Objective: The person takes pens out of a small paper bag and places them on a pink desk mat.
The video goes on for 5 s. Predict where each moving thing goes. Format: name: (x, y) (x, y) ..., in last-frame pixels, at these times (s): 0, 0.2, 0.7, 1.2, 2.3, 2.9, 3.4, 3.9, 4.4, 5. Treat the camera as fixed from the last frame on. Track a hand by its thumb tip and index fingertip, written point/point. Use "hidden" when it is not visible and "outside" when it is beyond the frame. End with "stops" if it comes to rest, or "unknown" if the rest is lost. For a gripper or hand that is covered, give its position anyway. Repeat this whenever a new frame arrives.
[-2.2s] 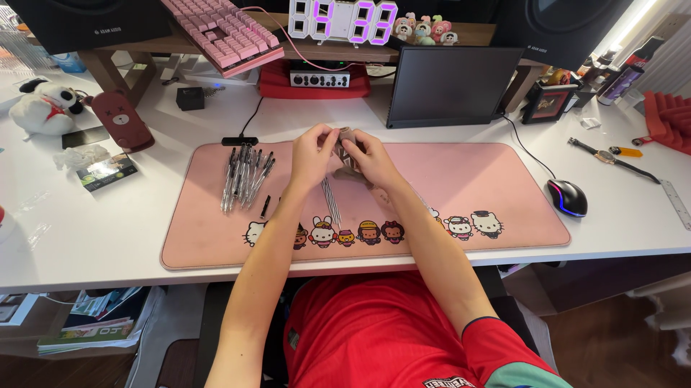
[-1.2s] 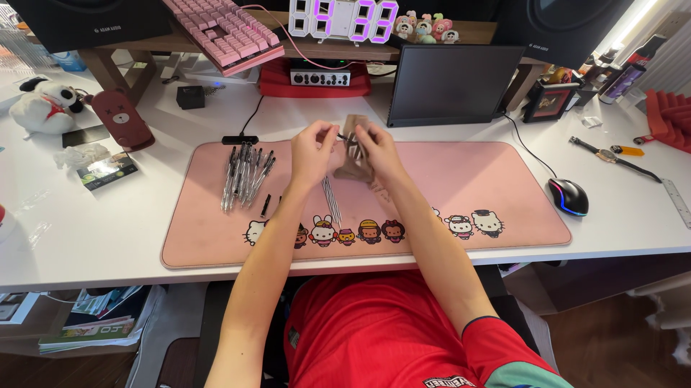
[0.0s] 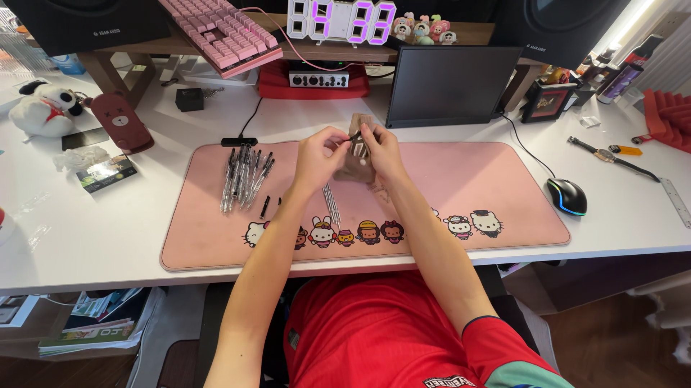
small black pen tip piece: (353, 137) (351, 134) (349, 137) (349, 134) (348, 135) (332, 127) hidden hidden hidden hidden
left hand: (348, 144)/(349, 138) (344, 141)/(346, 135) (348, 144)/(344, 139) (345, 138)/(341, 139) (347, 140)/(342, 137) (334, 130)/(336, 127) (346, 140)/(341, 141) (348, 139)/(340, 140) (344, 138)/(346, 154) (342, 139)/(340, 140)
right hand: (362, 124)/(359, 136) (360, 124)/(357, 136) (360, 126)/(360, 139) (360, 124)/(358, 138) (360, 126)/(358, 139) (355, 127)/(352, 139) (349, 133)/(347, 144) (353, 129)/(353, 142) (359, 123)/(358, 139) (354, 127)/(355, 142)

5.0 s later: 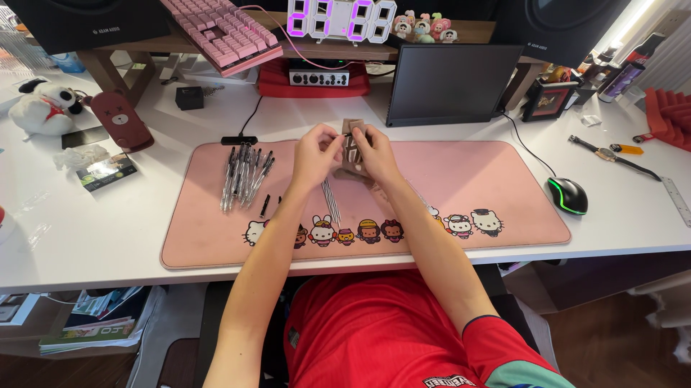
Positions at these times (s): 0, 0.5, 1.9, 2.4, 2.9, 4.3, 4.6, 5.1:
small brown paper bag: (352, 152) (353, 150) (355, 165) stops
small black pen tip piece: hidden (333, 123) (353, 133) (356, 136) (368, 126) (368, 125) (364, 125) (360, 127)
left hand: (342, 138)/(341, 139) (327, 123)/(328, 120) (322, 153)/(313, 146) (314, 162)/(309, 151) (340, 146)/(341, 139) (347, 154)/(350, 147) stops
right hand: (354, 126)/(356, 141) (355, 127)/(352, 134) (365, 127)/(359, 122) (364, 128)/(361, 121) (378, 119)/(379, 113) (377, 117)/(375, 113) (369, 119)/(368, 116) (366, 120)/(365, 119)

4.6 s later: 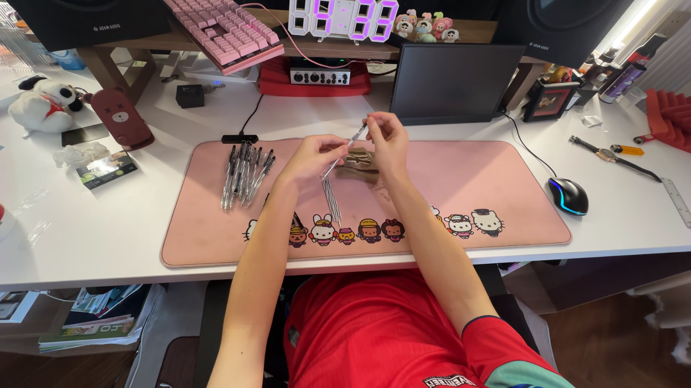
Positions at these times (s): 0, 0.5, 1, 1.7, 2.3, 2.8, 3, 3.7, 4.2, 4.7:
right hand: (370, 118)/(369, 115) (367, 119)/(366, 117) (365, 122)/(364, 120) (364, 122)/(361, 120) (361, 125)/(356, 124) (369, 120)/(365, 119) (374, 118)/(369, 117) (354, 128)/(360, 112) stops

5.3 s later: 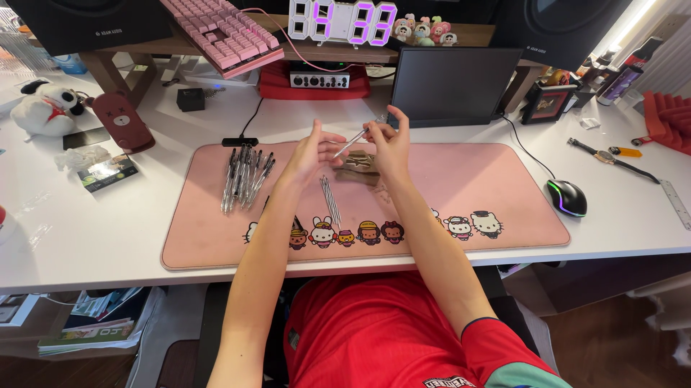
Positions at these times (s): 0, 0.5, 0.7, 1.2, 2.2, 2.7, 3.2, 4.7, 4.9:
clear pen with white refill: (357, 138) (358, 137) (357, 137) (357, 133) (345, 129) (330, 148) (344, 137) (330, 152) (342, 156)
left hand: (320, 121)/(345, 140) (317, 118)/(344, 140) (317, 119)/(344, 140) (310, 117)/(341, 137) (328, 126)/(327, 121) (329, 130)/(337, 133) (329, 128)/(339, 138) (322, 123)/(318, 111) (337, 130)/(335, 116)
right hand: (371, 124)/(388, 108) (371, 123)/(382, 112) (371, 123)/(381, 113) (373, 123)/(385, 113) (359, 127)/(369, 131) (358, 125)/(348, 131) (370, 123)/(363, 124) (345, 139)/(336, 149) (344, 139)/(337, 152)

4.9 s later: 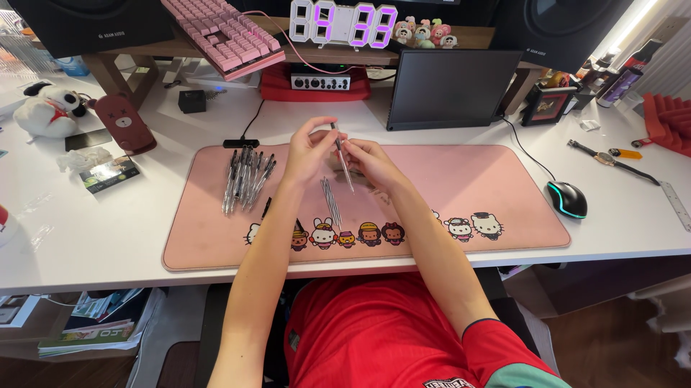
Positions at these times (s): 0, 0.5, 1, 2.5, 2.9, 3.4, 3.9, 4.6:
clear pen with white refill: (342, 157) (347, 156) (354, 144) (332, 127) (345, 136) (335, 129) (337, 130) (335, 137)
left hand: (337, 131)/(335, 118) (342, 133)/(344, 115) (345, 137)/(351, 133) (337, 127)/(339, 125) (344, 132)/(348, 130) (333, 127)/(337, 126) (334, 129)/(337, 126) (331, 129)/(340, 133)
right hand: (344, 141)/(337, 154) (346, 139)/(341, 145) (359, 130)/(352, 133) (353, 139)/(343, 130) (379, 125)/(347, 131) (385, 119)/(351, 128) (383, 121)/(351, 130) (371, 122)/(349, 119)

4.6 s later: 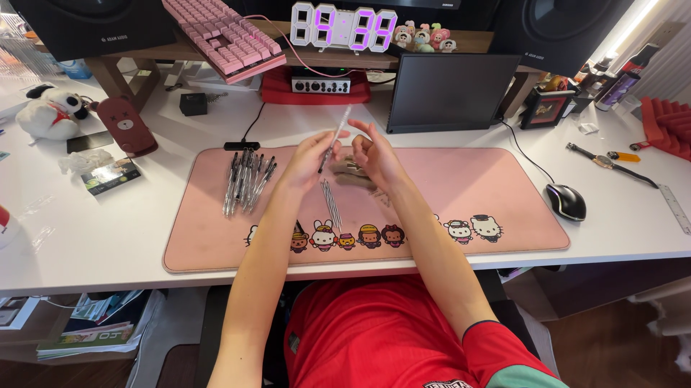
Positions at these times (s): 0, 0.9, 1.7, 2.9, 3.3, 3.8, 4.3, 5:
clear pen with white refill: (335, 139) (352, 143) (353, 134) (343, 127) (318, 99) (230, 148) (228, 171) (228, 171)
clear empty pen barrel: hidden hidden hidden hidden (407, 185) (407, 185) (407, 185) (344, 124)
left hand: (331, 132)/(340, 135) (344, 140)/(358, 135) (339, 136)/(342, 132) (330, 124)/(329, 124) (314, 105)/(316, 103) (234, 149)/(224, 144) (238, 155)/(225, 151) (318, 120)/(318, 123)
right hand: (370, 124)/(349, 122) (375, 123)/(363, 126) (372, 124)/(360, 124) (361, 128)/(354, 124) (335, 138)/(334, 126) (403, 169)/(407, 167) (409, 177)/(416, 178) (366, 125)/(369, 123)

